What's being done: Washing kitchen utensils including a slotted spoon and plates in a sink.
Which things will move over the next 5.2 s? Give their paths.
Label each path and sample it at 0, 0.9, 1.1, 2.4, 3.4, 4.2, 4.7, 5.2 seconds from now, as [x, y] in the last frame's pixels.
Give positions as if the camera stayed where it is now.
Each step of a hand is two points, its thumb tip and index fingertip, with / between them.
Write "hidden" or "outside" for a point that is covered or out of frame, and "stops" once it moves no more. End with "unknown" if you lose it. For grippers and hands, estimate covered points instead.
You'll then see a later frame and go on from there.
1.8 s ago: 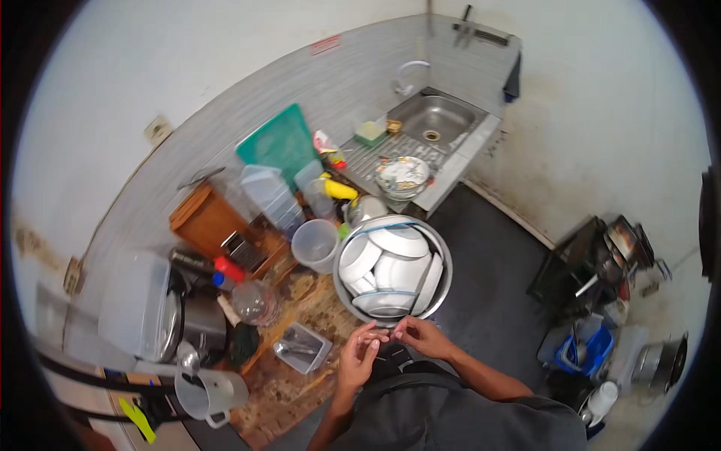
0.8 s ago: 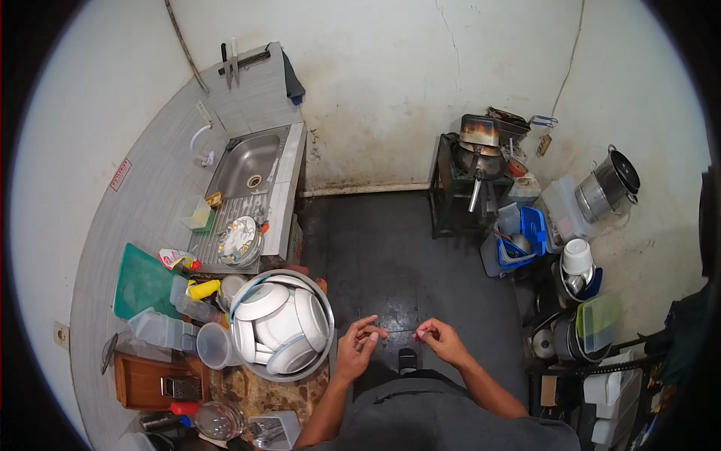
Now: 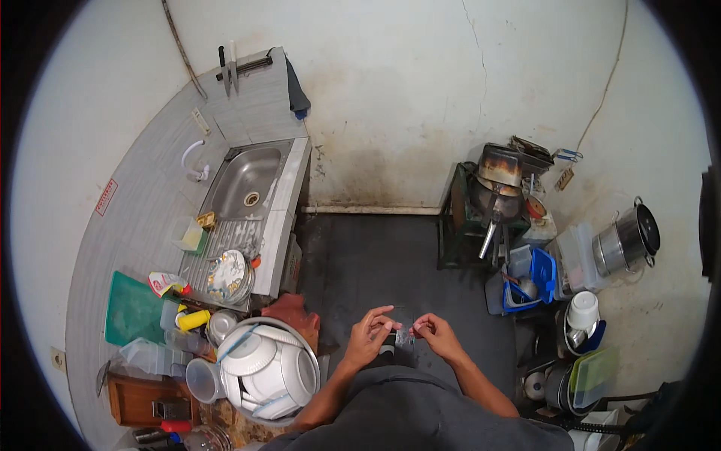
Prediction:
metal fork: hidden hidden hidden hidden hidden [237, 231] [244, 247] [233, 226]
left hand: [390, 324]/[391, 309] [352, 224]/[347, 215] [346, 206]/[339, 198] [330, 283]/[318, 283] [335, 265]/[324, 264] [284, 233]/[278, 231] [265, 257]/[259, 257] [257, 241]/[252, 243]
right hand: [418, 326]/[416, 326] [387, 223]/[386, 225] [374, 201]/[374, 204] [339, 242]/[341, 245] [348, 226]/[349, 228] [293, 233]/[294, 235] [258, 255]/[256, 253] [252, 230]/[251, 230]

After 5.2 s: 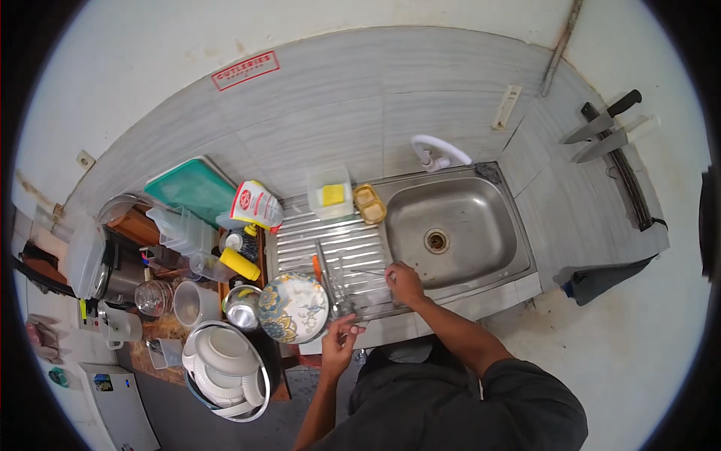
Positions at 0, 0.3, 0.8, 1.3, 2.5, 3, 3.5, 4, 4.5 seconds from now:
metal fork: [370, 272] [438, 262] [478, 247] [439, 171] [453, 211] [450, 208] stops
left hand: [355, 329]/[353, 317] [398, 307]/[392, 293] [446, 306]/[441, 292] [437, 305]/[428, 292] [427, 318]/[418, 307] [435, 322]/[425, 308] [448, 331]/[440, 316] [459, 326]/[452, 311] [455, 307]/[450, 294]
right hand: [388, 277]/[388, 275] [438, 265]/[437, 263] [466, 247]/[464, 244] [436, 179]/[437, 175] [446, 188]/[440, 187] [443, 187]/[438, 185] [447, 189]/[440, 187] [445, 191]/[439, 189] [469, 190]/[463, 186]

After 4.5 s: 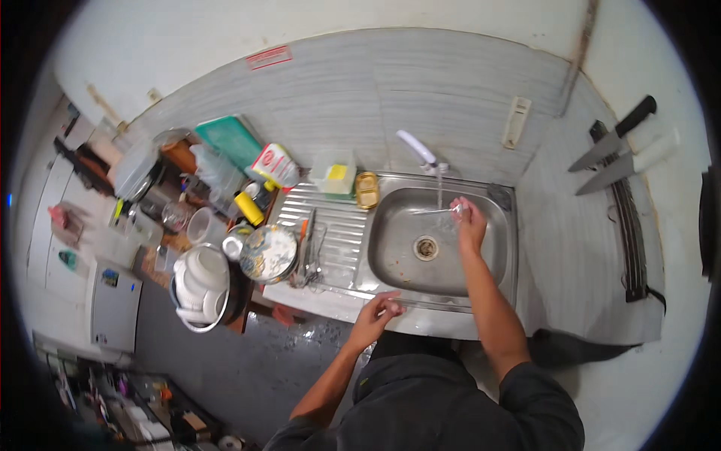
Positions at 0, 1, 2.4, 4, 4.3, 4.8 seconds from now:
metal fork: [436, 211] [436, 212] [445, 197] [447, 186] [445, 189] [412, 270]
left hand: [395, 307]/[398, 294] [444, 193]/[446, 197] [410, 274]/[409, 267] [404, 265]/[402, 260] [401, 270]/[400, 264] [411, 287]/[412, 277]
right hand: [463, 203]/[460, 198] [478, 337]/[479, 332] [443, 175]/[445, 175] [445, 167]/[442, 162] [460, 156]/[461, 154] [425, 255]/[409, 259]

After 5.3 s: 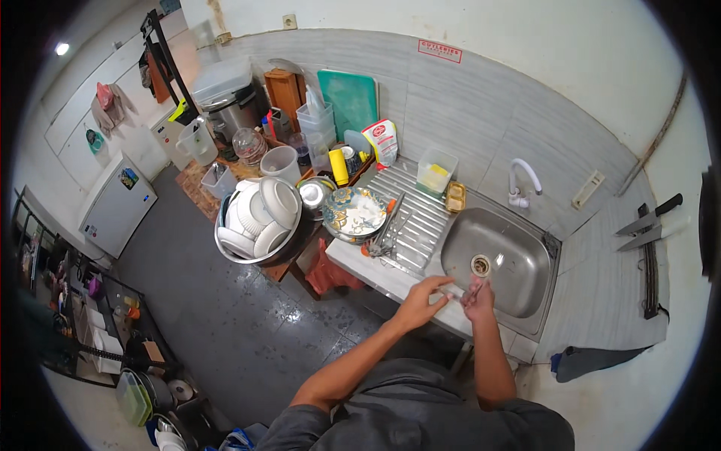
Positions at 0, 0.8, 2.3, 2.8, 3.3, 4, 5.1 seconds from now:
metal fork: [462, 294] hidden [186, 306] [140, 282] [175, 233] [226, 178] hidden
left hand: [451, 296]/[453, 277] [468, 306]/[478, 271] [182, 317]/[175, 306] [138, 287]/[134, 282] [162, 214]/[160, 206] [160, 171]/[166, 166] [150, 177]/[165, 161]
right hand: [489, 276]/[477, 275] [476, 260]/[474, 262] [196, 297]/[196, 297] [149, 281]/[147, 280] [170, 224]/[168, 220] [230, 183]/[231, 181] [208, 200]/[211, 190]

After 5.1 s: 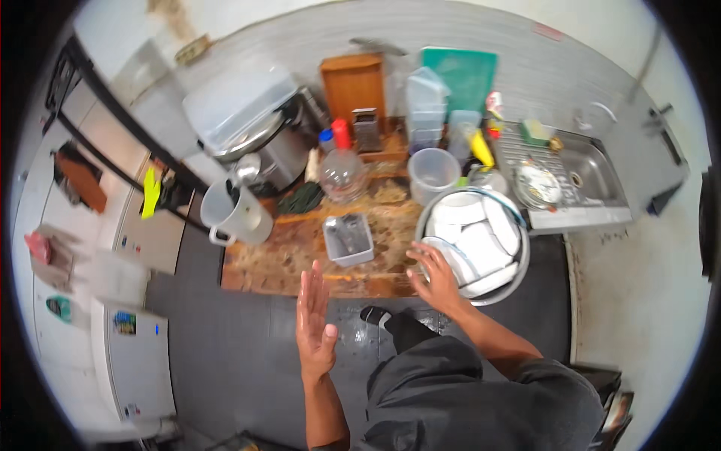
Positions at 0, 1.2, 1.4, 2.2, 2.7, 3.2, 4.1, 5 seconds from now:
metal fork: hidden hidden hidden hidden [565, 171] [542, 184] [541, 190] [553, 169]
left hand: [337, 324]/[304, 271] [598, 325]/[606, 303] [603, 324]/[610, 301] [606, 250]/[597, 248] [590, 221]/[582, 221] [588, 234]/[581, 240] [631, 233]/[613, 237] [623, 213]/[608, 217]
right hand: [412, 272]/[412, 255] [609, 349]/[617, 326] [611, 342]/[619, 321] [629, 264]/[611, 268] [592, 212]/[580, 224] [538, 196]/[535, 194] [539, 196]/[536, 197] [552, 174]/[550, 172]

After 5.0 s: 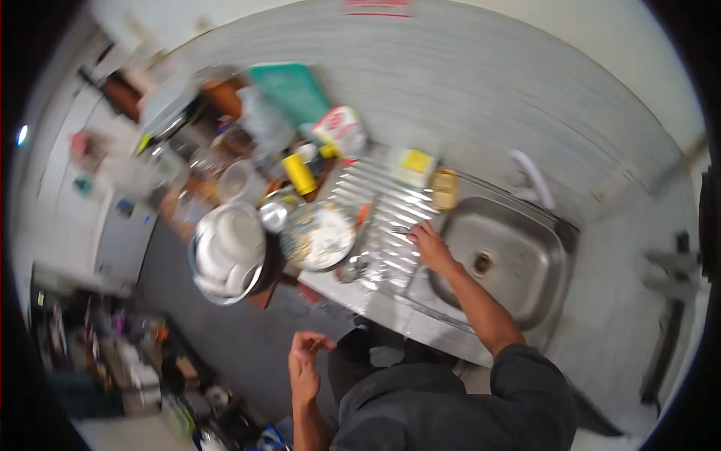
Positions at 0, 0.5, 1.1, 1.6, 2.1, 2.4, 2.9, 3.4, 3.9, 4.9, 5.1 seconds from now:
metal fork: [404, 232] [530, 202] [517, 248] [510, 253] [511, 253] [511, 249] [513, 251] [517, 249] [521, 220] [521, 231] [531, 222]
left hand: [303, 353]/[326, 340] [345, 331]/[363, 329] [350, 325]/[363, 325] [351, 327]/[363, 325] [351, 322]/[363, 323] [349, 318]/[360, 321] [360, 314]/[368, 314] [371, 315]/[376, 316] [361, 319]/[363, 318] [357, 320]/[358, 316] [357, 316]/[358, 312]
right hand: [415, 238]/[413, 235] [527, 199]/[533, 193] [524, 231]/[522, 226] [519, 235]/[516, 230] [519, 233]/[516, 228] [518, 231]/[515, 226] [520, 234]/[517, 229] [522, 235]/[519, 228] [525, 211]/[522, 206] [538, 208]/[536, 205] [524, 226]/[524, 220]

